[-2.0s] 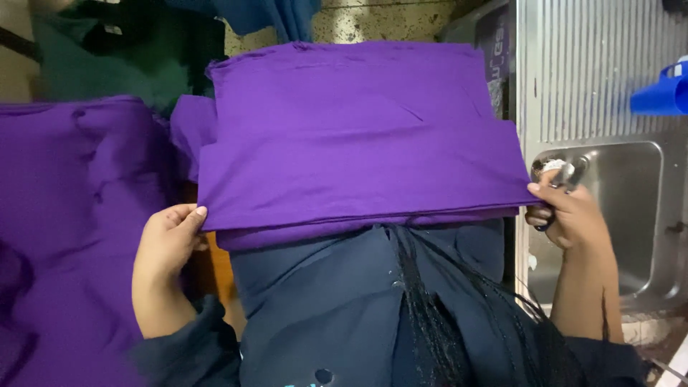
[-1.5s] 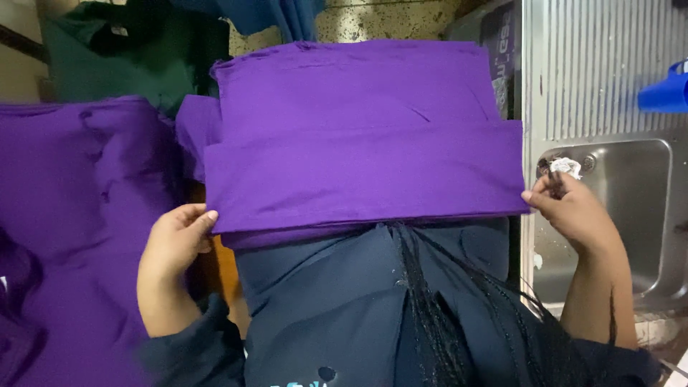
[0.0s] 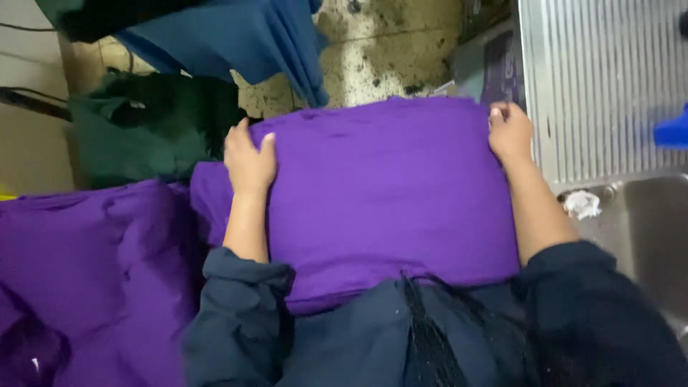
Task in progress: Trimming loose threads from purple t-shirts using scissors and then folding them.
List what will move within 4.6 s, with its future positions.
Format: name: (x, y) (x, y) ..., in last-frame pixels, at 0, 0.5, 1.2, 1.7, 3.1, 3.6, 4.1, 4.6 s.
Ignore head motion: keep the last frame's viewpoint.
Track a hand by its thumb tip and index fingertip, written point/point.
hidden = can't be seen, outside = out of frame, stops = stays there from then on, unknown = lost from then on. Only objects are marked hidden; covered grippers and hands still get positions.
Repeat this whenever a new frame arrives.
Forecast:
thread snips: hidden (515, 100) (511, 101) (509, 108) (515, 156) (521, 224) (519, 227) (504, 237)
purple t-shirt: (382, 151) (372, 141) (370, 137) (365, 137) (373, 144) (414, 179) (418, 184) (420, 189)
left hand: (270, 134)/(245, 118) (240, 137)/(232, 142) (227, 125)/(222, 145) (216, 121)/(223, 133) (453, 183)/(459, 139) (442, 215)/(448, 216) (470, 225)/(464, 189) (475, 236)/(477, 205)
right hand: (495, 110)/(493, 107) (485, 98)/(501, 102) (486, 109)/(487, 102) (487, 119)/(499, 113) (491, 156)/(495, 154) (495, 222)/(491, 218) (488, 222)/(494, 209) (488, 220)/(488, 224)

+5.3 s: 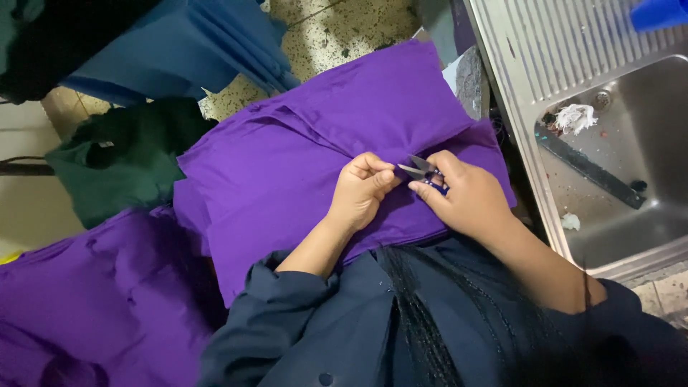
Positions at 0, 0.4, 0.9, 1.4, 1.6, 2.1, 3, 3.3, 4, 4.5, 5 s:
thread snips: (426, 175) (419, 171) (415, 176) (421, 170) (415, 175) (414, 176) (414, 165) (439, 154) (441, 160) (416, 172) (434, 170)
left hand: (399, 170)/(392, 165) (401, 183)/(393, 176) (396, 178)/(388, 173) (396, 180)/(387, 175) (393, 177)/(386, 172) (394, 181)/(387, 175) (375, 160)/(375, 158) (374, 157)/(373, 153) (395, 177)/(398, 178) (399, 186)/(398, 183) (285, 124)/(294, 134)
right hand: (417, 188)/(429, 166) (415, 183)/(427, 170) (417, 190)/(425, 173) (420, 183)/(430, 169) (415, 190)/(426, 173) (414, 192)/(424, 172) (407, 178)/(404, 167) (424, 154)/(419, 146) (423, 164)/(421, 139) (414, 185)/(428, 166) (411, 180)/(416, 173)

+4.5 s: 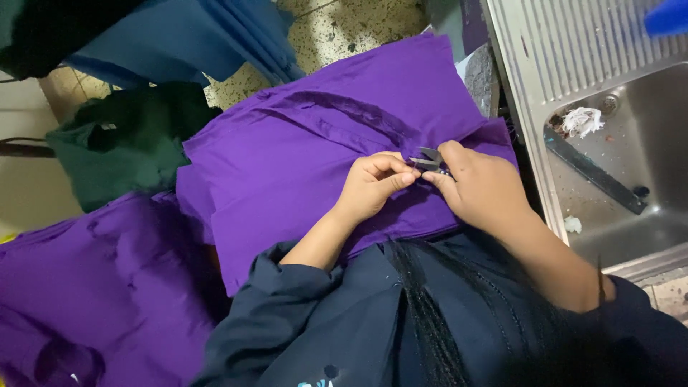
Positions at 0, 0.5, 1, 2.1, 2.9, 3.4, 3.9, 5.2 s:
thread snips: (432, 163) (450, 162) (527, 147) (374, 190) (309, 214) (293, 237) (288, 235) (283, 242)
purple t-shirt: (344, 142) (353, 139) (365, 154) (308, 205) (356, 196) (342, 199) (344, 197) (348, 193)
left hand: (413, 177)/(412, 174) (305, 107)/(314, 118) (259, 138)/(267, 119) (211, 250)/(196, 221) (282, 242)/(276, 230) (277, 250)/(265, 245) (283, 253)/(273, 254) (239, 266)/(234, 267)
right hand: (430, 176)/(444, 158) (426, 171)/(431, 164) (500, 145)/(500, 142) (359, 203)/(346, 180) (289, 238)/(290, 227) (297, 249)/(279, 225) (291, 245)/(280, 223) (285, 256)/(278, 232)

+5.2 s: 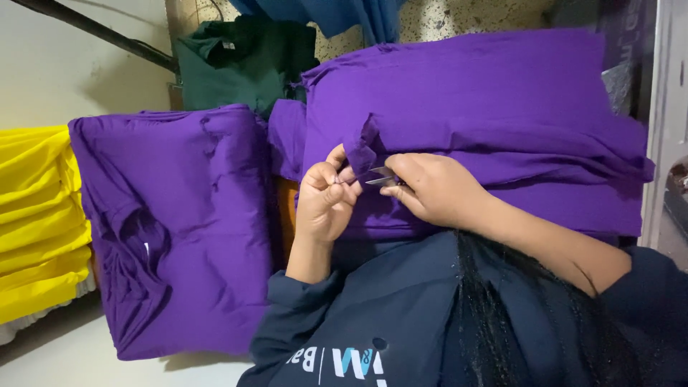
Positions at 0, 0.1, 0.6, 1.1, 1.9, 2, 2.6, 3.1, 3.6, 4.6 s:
thread snips: (388, 177) (385, 174) (396, 164) (423, 156) outside outside outside outside outside outside
purple t-shirt: (473, 148) (472, 148) (474, 146) (481, 153) (486, 151) (493, 154) (506, 166) (557, 165) (568, 183) (555, 182)
left hand: (341, 186)/(334, 186) (343, 188)/(335, 187) (340, 188)/(335, 186) (294, 158)/(245, 155) (297, 165)/(304, 149) (282, 167)/(284, 152) (642, 136)/(615, 158) outside/(662, 165) (676, 177)/(680, 177) (649, 200)/(664, 183)
right hand: (386, 191)/(387, 166) (386, 187)/(387, 164) (390, 175)/(391, 165) (393, 164)/(395, 169) outside outside outside/(676, 170) outside outside outside

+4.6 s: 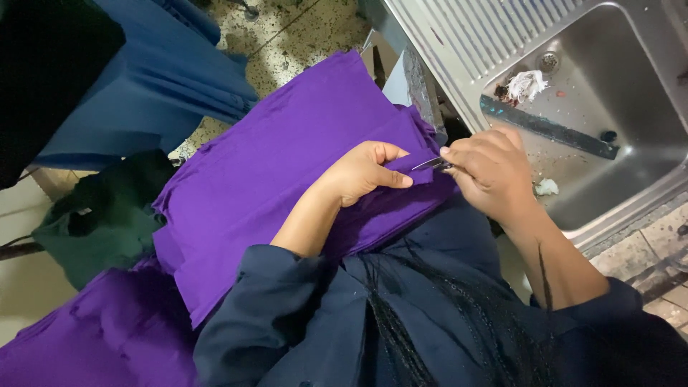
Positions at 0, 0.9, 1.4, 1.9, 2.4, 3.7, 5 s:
thread snips: (435, 164) (431, 164) (430, 165) (433, 165) (417, 170) (389, 181) (361, 201)
purple t-shirt: (349, 210) (345, 211) (347, 209) (342, 209) (341, 210) (321, 223) (312, 230)
left hand: (413, 187)/(420, 165) (404, 163)/(409, 159) (400, 157)/(404, 154) (401, 159)/(406, 155) (397, 156)/(403, 151) (371, 180)/(380, 167) (357, 179)/(365, 158)
right hand: (440, 161)/(446, 157) (444, 156)/(449, 158) (445, 155)/(448, 158) (451, 156)/(443, 159) (430, 164)/(434, 166) (402, 174)/(403, 176) (368, 195)/(369, 196)

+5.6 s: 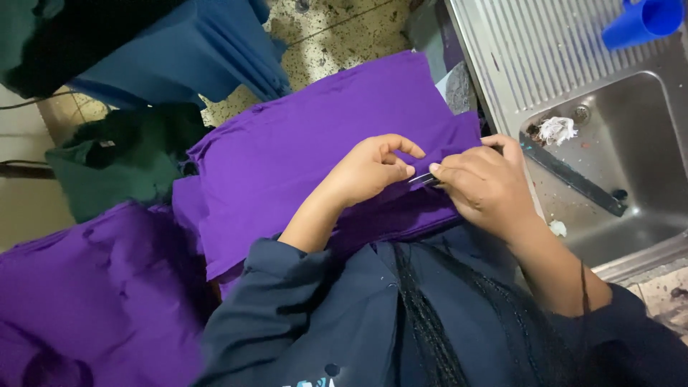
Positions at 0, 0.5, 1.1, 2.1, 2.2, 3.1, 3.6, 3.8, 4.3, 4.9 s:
thread snips: (426, 180) (408, 185) (401, 189) (385, 196) (386, 195) (368, 198) (349, 201) (350, 196) (341, 199) (322, 211)
purple t-shirt: (357, 210) (349, 212) (340, 220) (338, 224) (338, 224) (332, 222) (329, 222) (328, 223) (323, 226) (322, 226)
left hand: (409, 171)/(421, 155) (402, 171)/(414, 155) (379, 185)/(391, 167) (384, 182)/(394, 164) (383, 181)/(393, 161) (360, 186)/(369, 167) (351, 179)/(357, 160) (338, 201)/(347, 177) (326, 199)/(336, 175) (324, 197)/(332, 173)
right hand: (434, 174)/(437, 174) (418, 175)/(418, 179) (414, 178)/(415, 184) (398, 186)/(397, 189) (399, 185)/(397, 189) (383, 184)/(379, 190) (361, 189)/(358, 193) (364, 182)/(363, 187) (352, 188)/(354, 189) (330, 207)/(332, 205)

